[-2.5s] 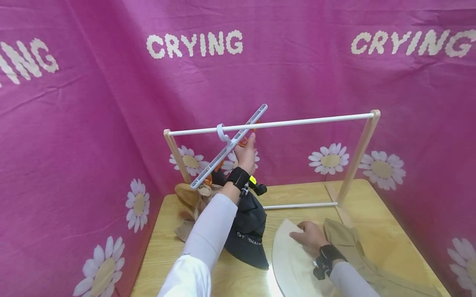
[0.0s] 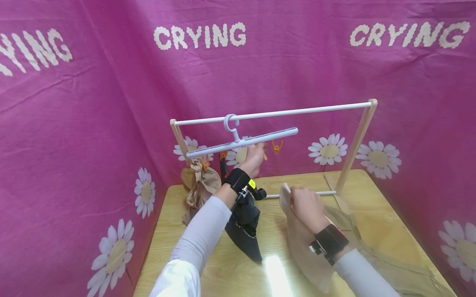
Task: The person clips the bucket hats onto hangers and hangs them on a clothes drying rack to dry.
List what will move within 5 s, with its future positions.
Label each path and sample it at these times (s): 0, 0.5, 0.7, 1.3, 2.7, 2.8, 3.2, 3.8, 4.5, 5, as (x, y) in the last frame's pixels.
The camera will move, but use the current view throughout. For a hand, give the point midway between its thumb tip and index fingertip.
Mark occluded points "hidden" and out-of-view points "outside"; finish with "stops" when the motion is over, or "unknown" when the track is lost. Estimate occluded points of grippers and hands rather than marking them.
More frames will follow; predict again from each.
cream bucket hat: (306, 246) (293, 234) (284, 228) (277, 221) (262, 217) (262, 218) (265, 206) (259, 174) (266, 185) (254, 168)
left hand: (269, 145) (268, 143) (269, 143) (269, 144) (269, 144) (270, 145) (267, 152) (261, 151) (270, 143) (268, 133)
right hand: (295, 197) (281, 185) (277, 180) (271, 173) (267, 166) (266, 166) (260, 169) (263, 188) (314, 201) (373, 211)

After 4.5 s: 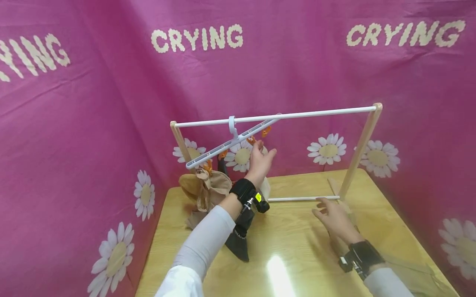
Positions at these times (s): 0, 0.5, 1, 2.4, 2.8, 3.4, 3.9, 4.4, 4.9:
cream bucket hat: (265, 186) (243, 211) stops
khaki bucket hat with chin strap: (381, 249) (381, 249) (381, 249) (372, 242) (364, 241) (359, 241) (350, 243) (342, 246) (334, 246)
left hand: (269, 143) (267, 133) (270, 130) (281, 142) (281, 144) (276, 146) (275, 144) (274, 145) (279, 147)
right hand: (314, 201) (373, 210) (389, 221) (381, 229) (365, 221) (363, 225) (353, 217) (350, 221) (342, 214)

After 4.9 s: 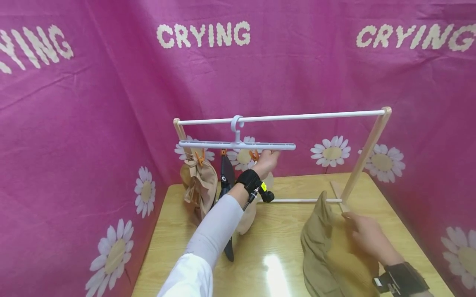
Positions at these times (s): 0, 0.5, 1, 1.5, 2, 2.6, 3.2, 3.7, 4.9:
khaki bucket hat with chin strap: (340, 254) (330, 251) (323, 254) (325, 252) (313, 243) (300, 235) (289, 231) (283, 228) (289, 205)
left hand: (283, 148) (284, 149) (283, 147) (283, 147) (284, 147) (283, 150) (285, 152) (283, 156) (294, 158)
right hand: (345, 218) (331, 212) (322, 213) (315, 206) (303, 193) (289, 181) (282, 177) (281, 174) (291, 173)

